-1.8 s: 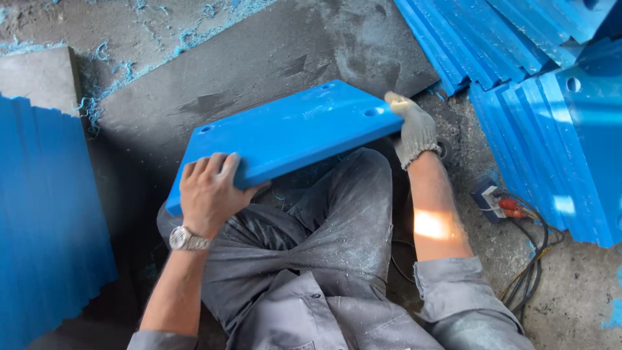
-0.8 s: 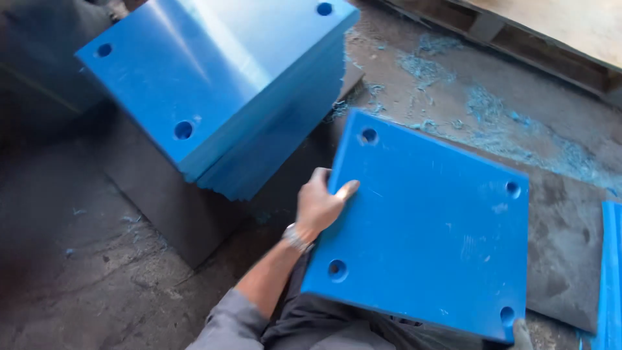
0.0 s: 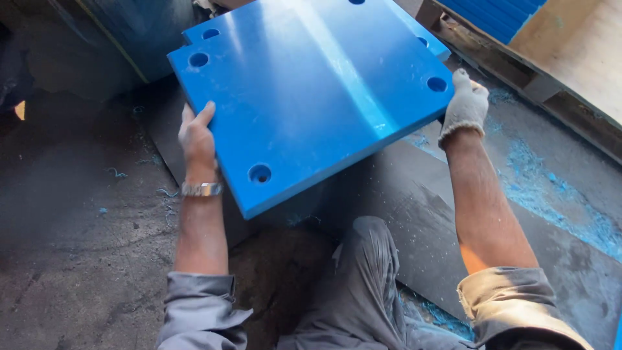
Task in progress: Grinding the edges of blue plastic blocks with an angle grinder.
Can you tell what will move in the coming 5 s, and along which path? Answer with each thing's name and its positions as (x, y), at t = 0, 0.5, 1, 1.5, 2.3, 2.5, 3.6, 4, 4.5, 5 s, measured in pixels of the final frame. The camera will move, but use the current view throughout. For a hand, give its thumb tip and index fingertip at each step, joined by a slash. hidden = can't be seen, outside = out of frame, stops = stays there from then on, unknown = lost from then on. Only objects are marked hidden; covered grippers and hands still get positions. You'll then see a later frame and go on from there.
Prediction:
blue plastic block with four holes: (311, 89) (308, 66) stops
blue plastic block with four holes: hidden hidden hidden outside outside outside outside (505, 331) (496, 296) (490, 283)
left hand: (210, 106)/(202, 95) (219, 72)/(194, 69) (320, 107)/(320, 86) outside outside outside outside (464, 262)/(449, 257) (445, 272)/(445, 253) (434, 120)/(442, 91)
right hand: (463, 73)/(459, 83) (418, 45)/(440, 43) (420, 208)/(432, 191) outside outside outside outside outside outside (535, 329)/(559, 320)

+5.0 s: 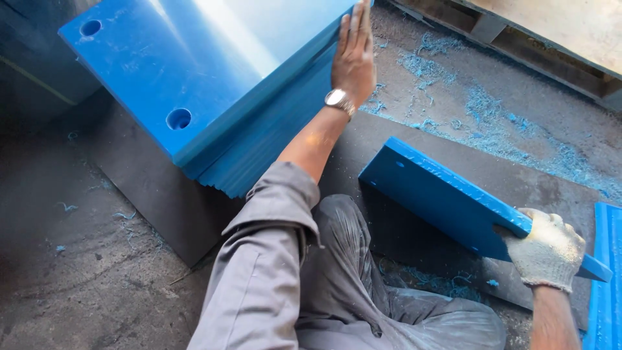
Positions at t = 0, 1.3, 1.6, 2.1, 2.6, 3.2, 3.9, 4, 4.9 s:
blue plastic block with four holes: (204, 49) (204, 49) (204, 49) (204, 49) (204, 49) (204, 49) (204, 49) (204, 49) (211, 90)
blue plastic block with four holes: (457, 204) (423, 247) (421, 245) (407, 213) stops
angle grinder: outside outside outside outside outside (420, 229) (469, 207) (466, 198) (273, 206)
left hand: (365, 49)/(363, 15) (367, 213)/(359, 204) (366, 219)/(352, 205) (376, 248)/(370, 235) (433, 321)/(427, 308) (407, 324)/(381, 256) (452, 304)/(419, 262) (452, 296)/(416, 259) (189, 189)/(161, 163)
right hand: (497, 230)/(517, 216) (484, 334)/(483, 298) outside outside outside (426, 295)/(395, 241) (435, 246)/(446, 226) (432, 237)/(441, 216) (271, 248)/(287, 208)

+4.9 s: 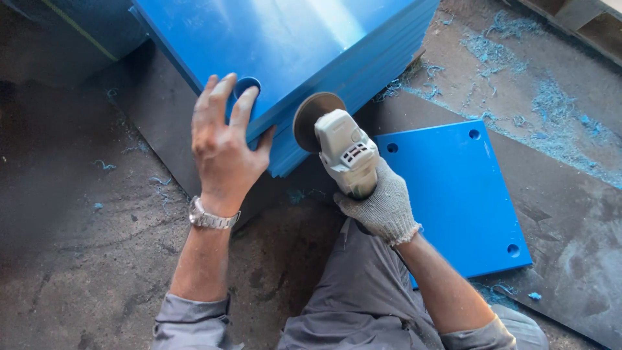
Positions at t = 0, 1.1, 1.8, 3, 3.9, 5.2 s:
blue plastic block with four holes: (272, 39) (292, 81) (272, 68) (254, 88) (269, 2) hidden
angle grinder: (345, 156) (326, 217) (429, 153) (476, 151) (536, 235) outside
left hand: (268, 127)/(252, 91) (211, 189)/(192, 165) (243, 164)/(173, 132) (178, 189)/(127, 142) (246, 83)/(187, 59) outside
right hand: (337, 199)/(356, 161) (326, 259)/(341, 214) (399, 188)/(416, 165) (438, 177)/(452, 158) (506, 244)/(514, 228) outside

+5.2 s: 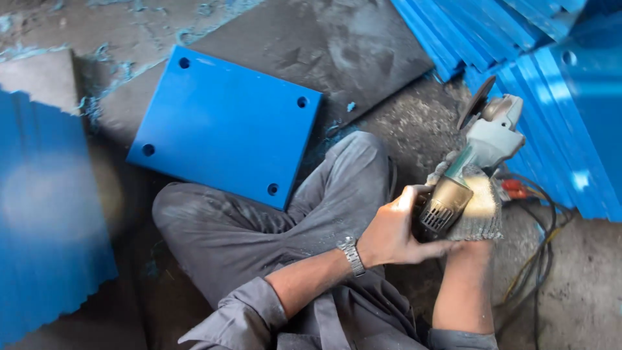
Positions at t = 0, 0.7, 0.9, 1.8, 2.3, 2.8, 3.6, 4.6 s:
blue plastic block with four holes: (228, 126) (228, 126) (228, 126) (228, 126) (232, 125) (217, 120) (276, 100) (273, 85)
angle grinder: (471, 160) (483, 175) (461, 180) (442, 177) (390, 186) (390, 186) hidden (435, 189)
left hand: (452, 248)/(434, 190) outside/(441, 345) outside/(429, 330) (206, 157)/(182, 165) (190, 152)/(191, 175) (195, 138)/(197, 149) (251, 124)/(225, 106) (211, 112)/(191, 95)
right hand: (494, 185)/(459, 164) (454, 187)/(475, 177) (436, 199)/(460, 192) (426, 199)/(450, 195) (346, 192)/(355, 176) (298, 168)/(295, 148) (364, 84)/(380, 51) (417, 204)/(441, 202)

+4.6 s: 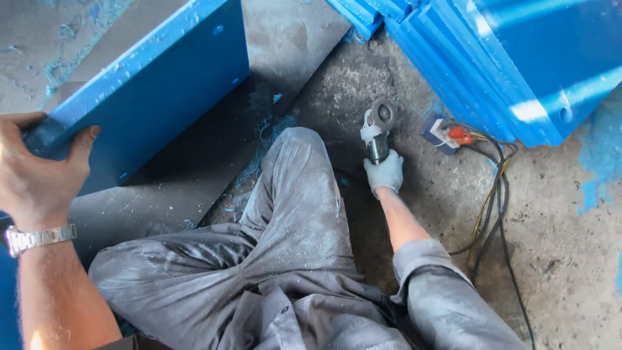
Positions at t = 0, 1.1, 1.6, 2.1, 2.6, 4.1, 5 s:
blue plastic block with four holes: (146, 92) (154, 134) (158, 135) (153, 142) (164, 138) (155, 144) (132, 152)
angle grinder: (377, 139) (312, 143) (324, 103) (299, 109) (324, 103) (308, 116) (204, 182)
left hand: (84, 149)/(45, 140) (93, 200)/(37, 201) (97, 206)/(48, 206) (103, 211)/(48, 207) (105, 211)/(51, 206) (112, 205)/(60, 207) (104, 205)/(42, 212)
right hand: (367, 158)/(388, 149) (323, 170)/(313, 141) (324, 123)/(326, 101) (301, 142)/(307, 123) (319, 129)/(327, 107) (310, 138)/(316, 107) (231, 207)/(233, 171)

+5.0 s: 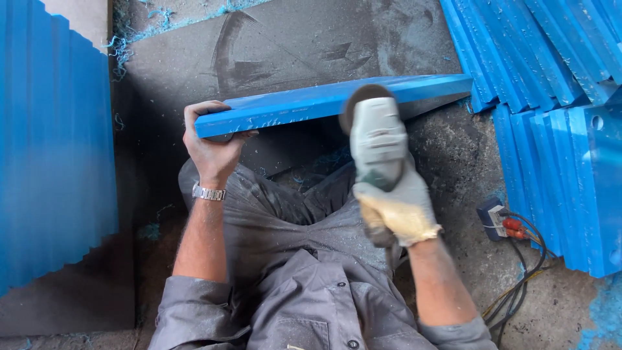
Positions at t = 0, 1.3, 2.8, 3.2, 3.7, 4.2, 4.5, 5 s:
blue plastic block with four holes: (326, 103) (325, 101) (324, 107) (326, 110) (330, 104) (336, 107) (341, 112) (351, 122)
angle grinder: (377, 156) (299, 161) (311, 161) (292, 175) (261, 202) (390, 182) (532, 163) (399, 218)
left hand: (258, 129)/(219, 107) (248, 127)/(214, 109) (250, 132)/(218, 115) (251, 133)/(219, 115) (250, 137)/(229, 122) (254, 144)/(236, 127) (255, 146)/(242, 132) (265, 157)/(251, 144)
right hand: (363, 186)/(376, 160) (288, 199)/(302, 166) (292, 200)/(306, 169) (284, 212)/(296, 181) (260, 241)/(272, 205) (378, 205)/(379, 187) (523, 175)/(513, 163) (390, 249)/(390, 221)

